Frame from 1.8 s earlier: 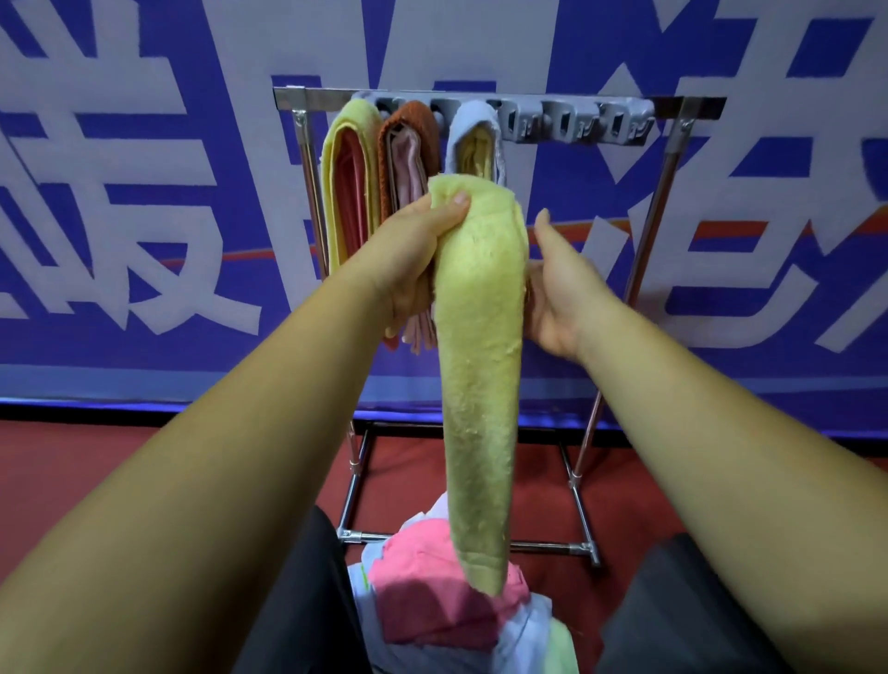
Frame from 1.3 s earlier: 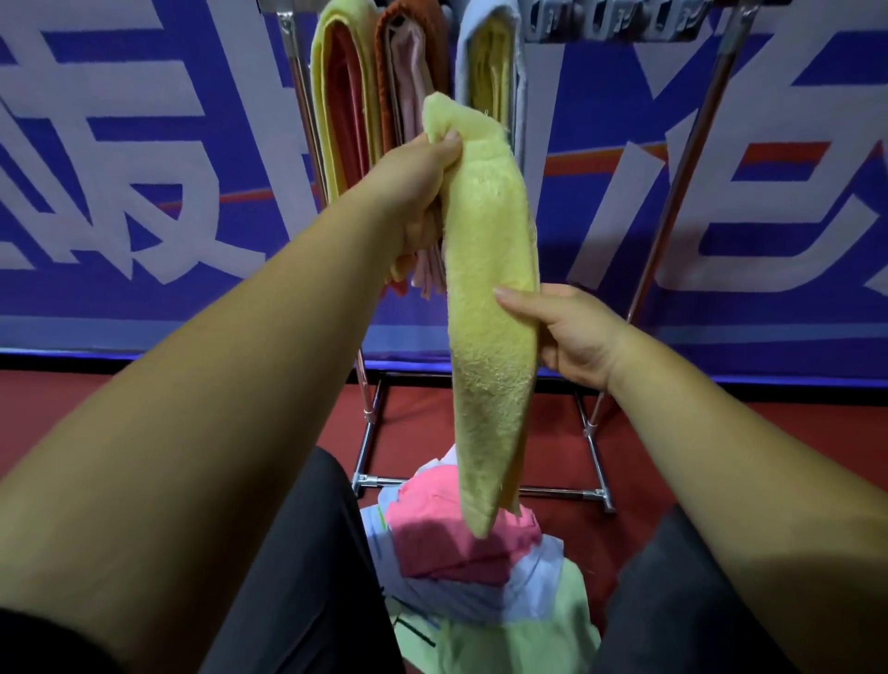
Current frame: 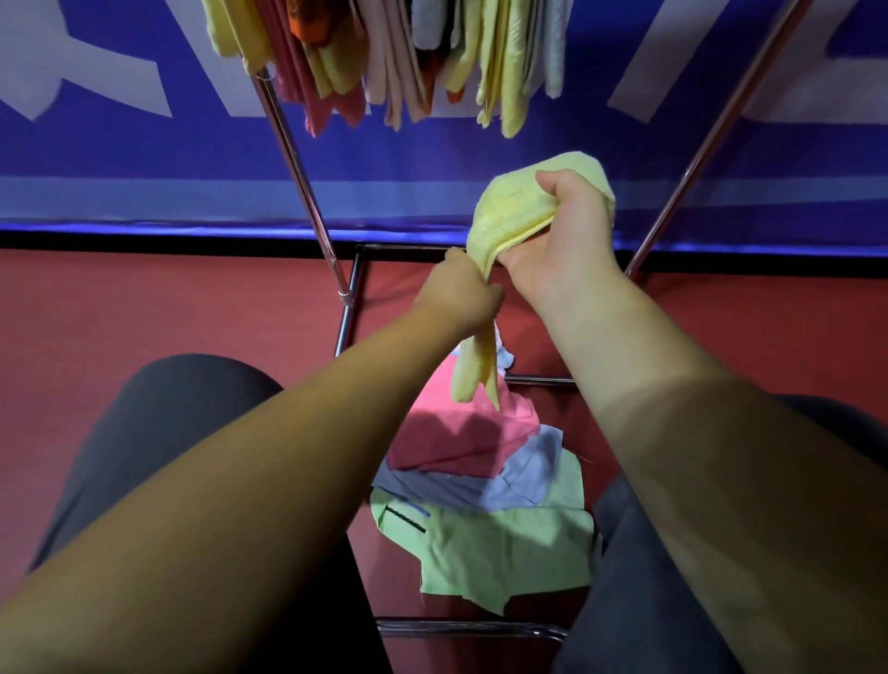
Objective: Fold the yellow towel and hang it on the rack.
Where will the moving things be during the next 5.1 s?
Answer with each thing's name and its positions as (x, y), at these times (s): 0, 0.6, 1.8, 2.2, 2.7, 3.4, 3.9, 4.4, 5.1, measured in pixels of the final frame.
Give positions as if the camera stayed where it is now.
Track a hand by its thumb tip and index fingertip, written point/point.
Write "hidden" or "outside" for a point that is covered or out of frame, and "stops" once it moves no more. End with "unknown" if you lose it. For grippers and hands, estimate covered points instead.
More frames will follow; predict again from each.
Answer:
yellow towel: (511, 215) (504, 198) (530, 102) (628, 2) outside outside outside outside outside
left hand: (502, 285)/(476, 279) (442, 208)/(439, 211) (450, 102)/(454, 120) outside unknown
right hand: (529, 186)/(533, 176) (535, 239)/(520, 224) (590, 128)/(565, 151) outside outside outside outside outside (576, 219)/(564, 231)

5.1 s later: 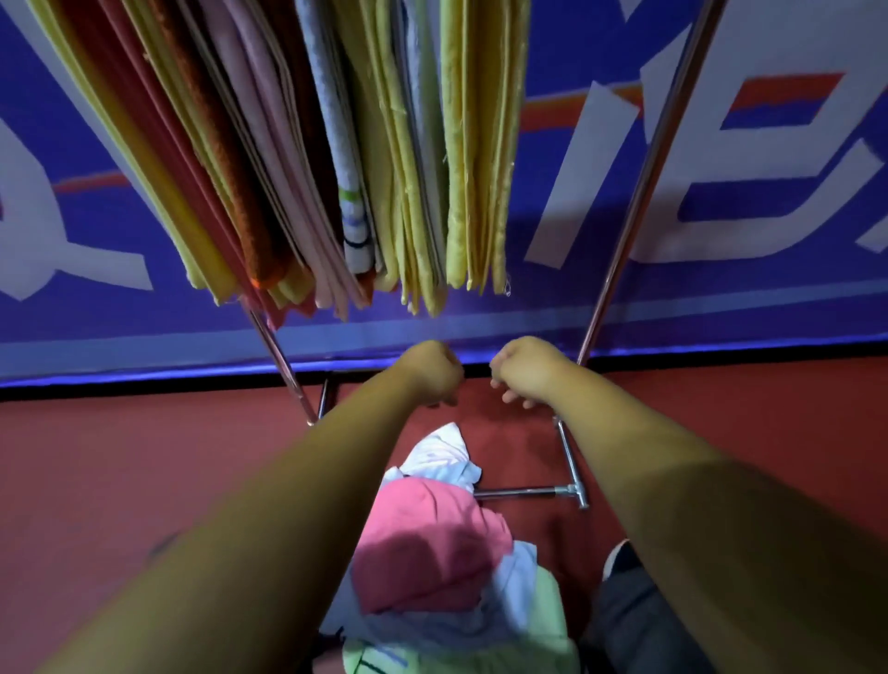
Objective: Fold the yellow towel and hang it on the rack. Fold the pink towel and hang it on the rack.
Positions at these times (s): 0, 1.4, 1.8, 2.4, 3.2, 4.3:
bright pink towel: (427, 545) (418, 522) (430, 548) (428, 514) (360, 609) (386, 513)
left hand: (454, 377)/(456, 383) (434, 560)/(430, 549) (451, 521)/(454, 523) (419, 457)/(413, 451) (414, 425)/(424, 420) (393, 421)/(386, 405)
right hand: (502, 373)/(494, 381) (471, 557)/(472, 562) (460, 541)/(466, 533) (482, 414)/(485, 423) (392, 480)/(395, 476) (466, 401)/(446, 396)

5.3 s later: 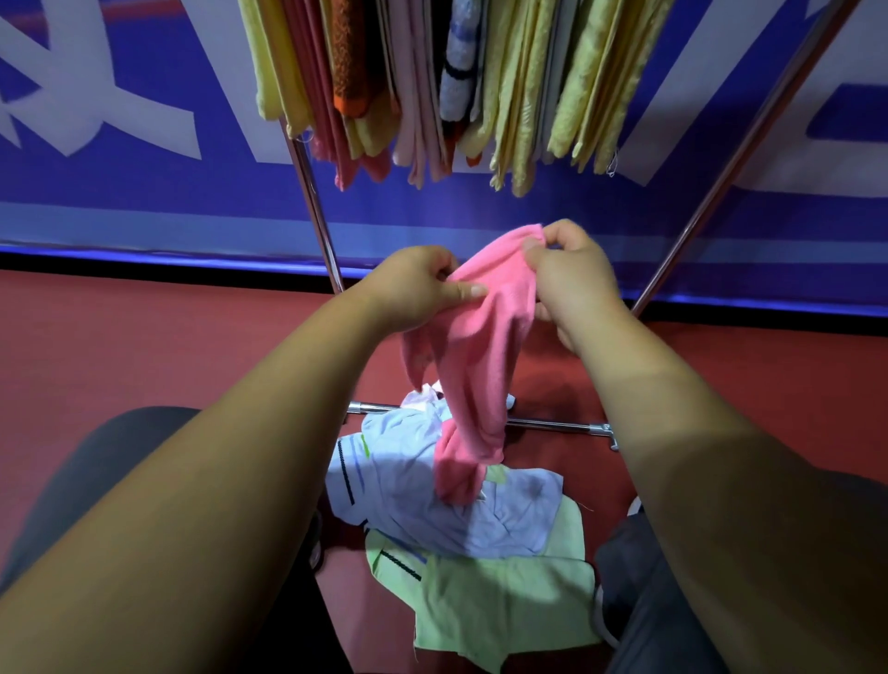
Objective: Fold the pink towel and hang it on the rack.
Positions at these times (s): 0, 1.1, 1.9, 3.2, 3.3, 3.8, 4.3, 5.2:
bright pink towel: (477, 354) (485, 365) (479, 397) (483, 339) (480, 327) (519, 245) (535, 95) (601, 114)
left hand: (484, 290)/(454, 290) (448, 313)/(446, 304) (450, 300)/(463, 299) (435, 196)/(437, 193) (434, 129)/(440, 128) outside unknown
right hand: (528, 241)/(529, 256) (526, 256)/(528, 265) (481, 317)/(462, 302) (596, 178)/(578, 181) (625, 127)/(598, 125) outside unknown

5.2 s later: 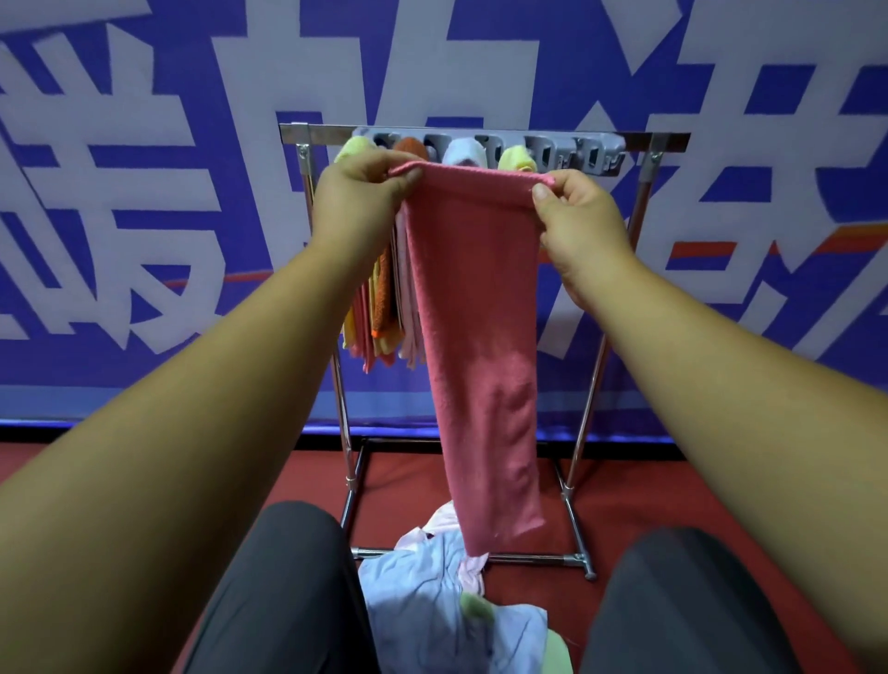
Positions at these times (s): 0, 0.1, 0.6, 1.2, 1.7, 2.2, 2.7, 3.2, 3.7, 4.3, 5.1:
bright pink towel: (480, 354) (480, 345) (454, 346) (464, 438) (468, 450) (452, 424) (470, 433) (470, 412) (469, 424) (454, 448) (472, 429)
left hand: (419, 176)/(424, 163) (424, 175)/(429, 164) (420, 194)/(421, 193) (426, 268)/(421, 275) (462, 300)/(475, 300) (461, 291)/(471, 284) (469, 281)/(459, 300) (485, 363)/(487, 361) (469, 345)/(475, 347) (446, 359)/(464, 393) (476, 448)/(474, 445)
right hand: (535, 187)/(521, 188) (540, 185)/(525, 189) (532, 211)/(521, 217) (499, 266)/(491, 267) (477, 282)/(469, 286) (480, 286)/(460, 281) (477, 291)/(468, 285) (516, 270)/(505, 264) (510, 353)/(474, 384) (465, 402)/(449, 405) (489, 401)/(486, 395)

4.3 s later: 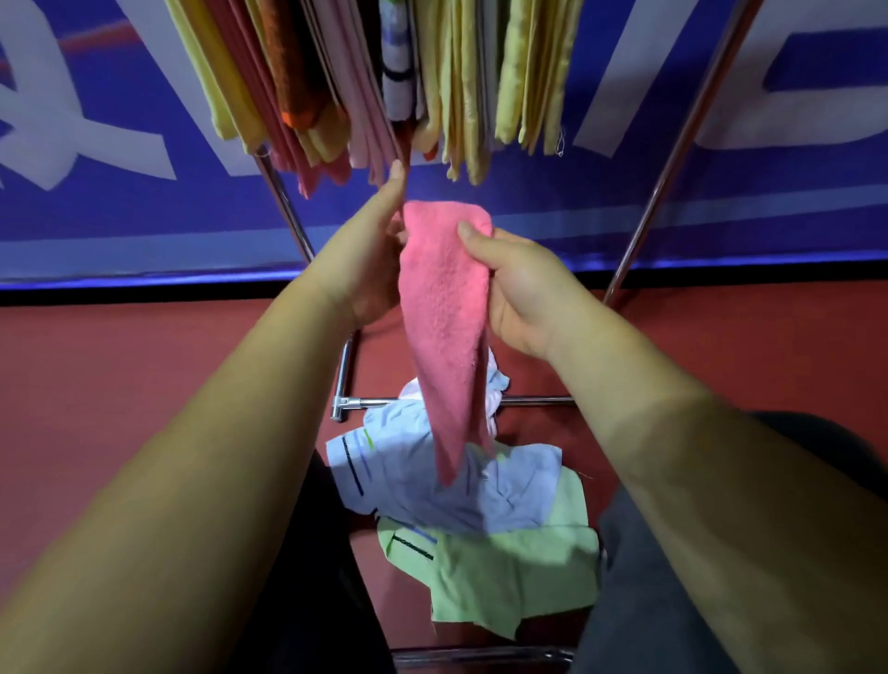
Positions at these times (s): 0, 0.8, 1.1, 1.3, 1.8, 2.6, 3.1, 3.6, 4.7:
bright pink towel: (447, 313) (475, 279) (475, 281) (471, 272) (487, 268) (498, 235) (510, 215) (496, 292) (511, 33)
left hand: (422, 161)/(460, 223) (481, 310)/(480, 303) (478, 307)/(485, 298) (469, 280)/(483, 271) (459, 314)/(465, 311) (517, 312)/(493, 297) (444, 255)/(444, 251) (488, 229)/(486, 202) (366, 33)/outside
right hand: (461, 240)/(437, 245) (502, 233)/(498, 223) (520, 219)/(503, 224) (504, 230)/(491, 236) (542, 212)/(523, 220) (497, 212)/(504, 203) (525, 253)/(518, 227) (496, 285)/(514, 307) (630, 61)/(577, 10)

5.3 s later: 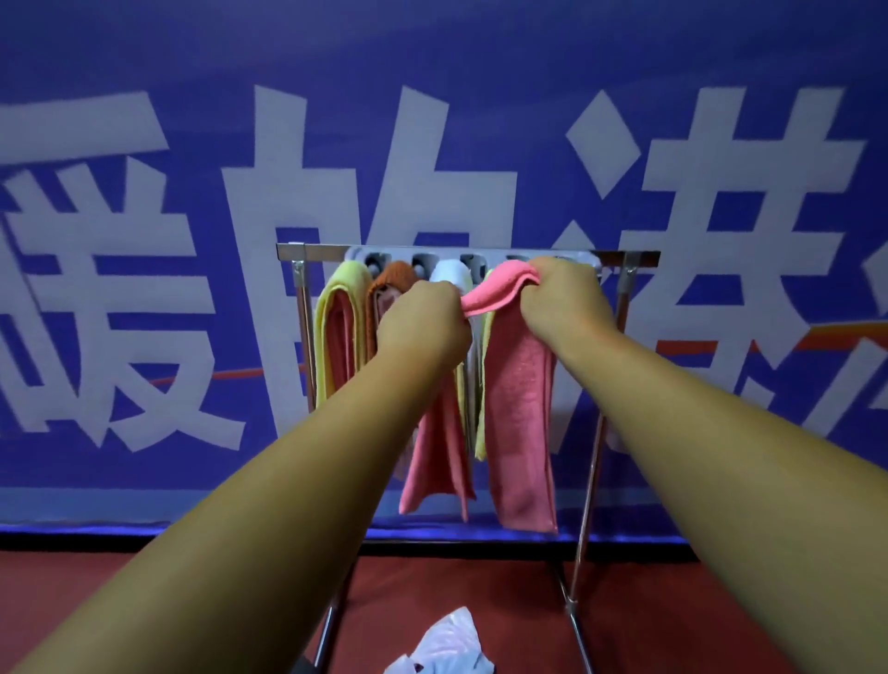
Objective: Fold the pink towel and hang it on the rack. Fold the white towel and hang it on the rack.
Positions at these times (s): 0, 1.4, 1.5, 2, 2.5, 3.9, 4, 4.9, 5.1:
bright pink towel: (513, 368) (536, 350) (535, 353) (523, 359) (514, 358) (475, 407) (475, 407) hidden hidden
bluish-white striped towel: (451, 666) (451, 666) (451, 666) (451, 666) (451, 666) (451, 666) (451, 666) outside outside
left hand: (450, 312)/(453, 309) (474, 333)/(460, 333) (473, 332)/(462, 331) (472, 291)/(474, 303) (473, 372)/(473, 377) (462, 551)/(464, 561) (457, 585)/(459, 595) outside outside
right hand: (539, 284)/(521, 281) (537, 282)/(538, 279) (536, 285)/(538, 280) (519, 283)/(529, 285) (517, 371)/(530, 383) (511, 550)/(513, 558) (504, 579)/(505, 586) outside outside

